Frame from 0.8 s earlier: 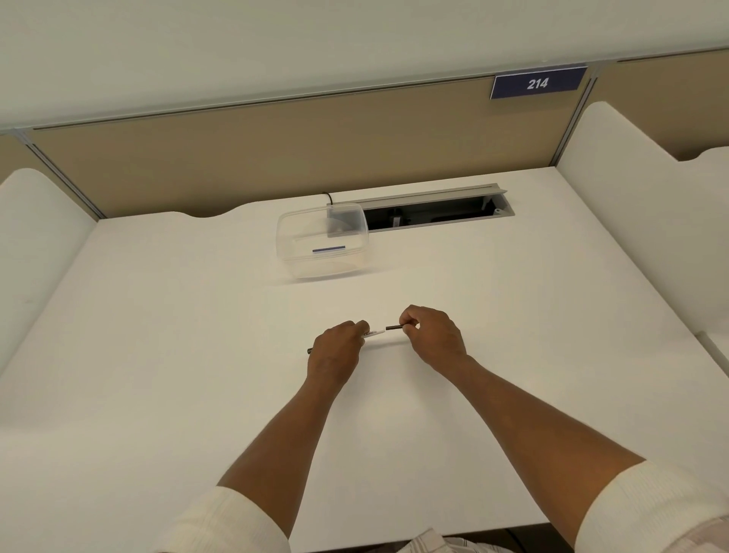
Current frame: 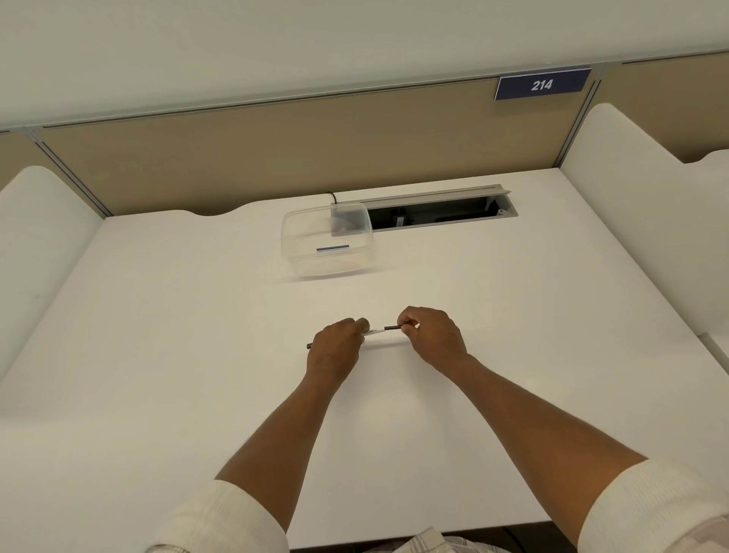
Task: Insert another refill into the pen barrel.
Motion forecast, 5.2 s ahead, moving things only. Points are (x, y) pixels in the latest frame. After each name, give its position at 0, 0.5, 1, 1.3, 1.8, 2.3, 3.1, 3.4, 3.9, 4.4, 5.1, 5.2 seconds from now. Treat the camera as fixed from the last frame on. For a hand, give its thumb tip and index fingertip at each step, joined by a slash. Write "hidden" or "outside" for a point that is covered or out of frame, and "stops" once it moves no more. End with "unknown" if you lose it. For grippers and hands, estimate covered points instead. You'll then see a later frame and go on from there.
clear pen with black ends: (364, 334) (372, 333) (373, 331) (374, 335) (375, 332) (375, 330) (374, 326) (372, 327) (375, 328) stops
left hand: (357, 334)/(360, 332) (366, 333)/(370, 330) (372, 330)/(373, 328) (373, 330)/(375, 331) (372, 328)/(375, 330) (373, 325)/(377, 327) (369, 323)/(371, 326) (365, 325)/(367, 327) (369, 327)/(371, 329) (369, 329)/(372, 328) (377, 327)/(375, 325) (377, 326)/(374, 324)
right hand: (408, 328)/(401, 327) (401, 332)/(395, 330) (402, 330)/(399, 330) (405, 334)/(400, 336) (409, 332)/(403, 337) (406, 327)/(402, 331) (408, 320)/(403, 330) (401, 320)/(401, 338) (403, 322)/(407, 330) (398, 323)/(406, 338) (400, 310)/(408, 335) (400, 315)/(407, 330)

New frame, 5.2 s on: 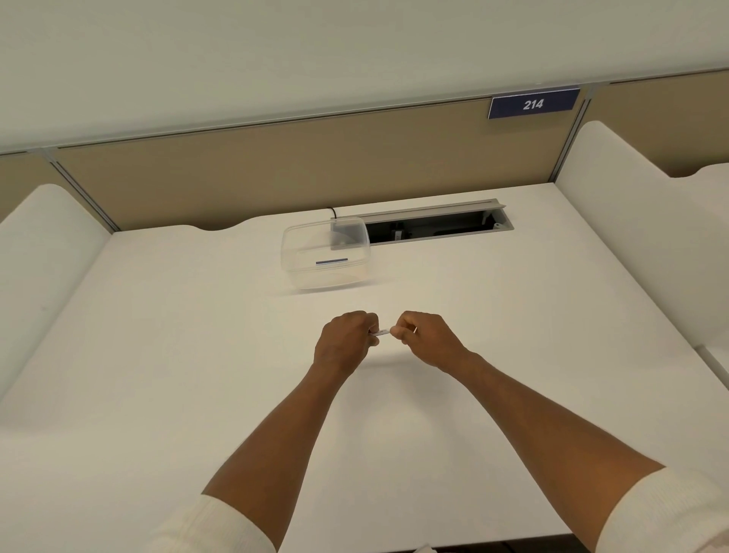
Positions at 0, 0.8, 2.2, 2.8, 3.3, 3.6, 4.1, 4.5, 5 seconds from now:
clear pen with black ends: (372, 335) (367, 335) (362, 342) (366, 340) (369, 337) (370, 335) (373, 320) (377, 320) (385, 325)
left hand: (373, 338)/(370, 336) (365, 338)/(362, 336) (359, 344)/(355, 342) (365, 342)/(362, 339) (368, 340)/(365, 337) (366, 336)/(365, 333) (370, 319)/(359, 310) (361, 309)/(348, 302) (378, 310)/(372, 299)
right hand: (395, 327)/(402, 341) (396, 331)/(395, 335) (388, 338)/(389, 335) (393, 330)/(398, 338) (395, 328)/(398, 335) (394, 328)/(393, 341) (397, 328)/(396, 334) (399, 333)/(398, 340) (394, 346)/(399, 345)

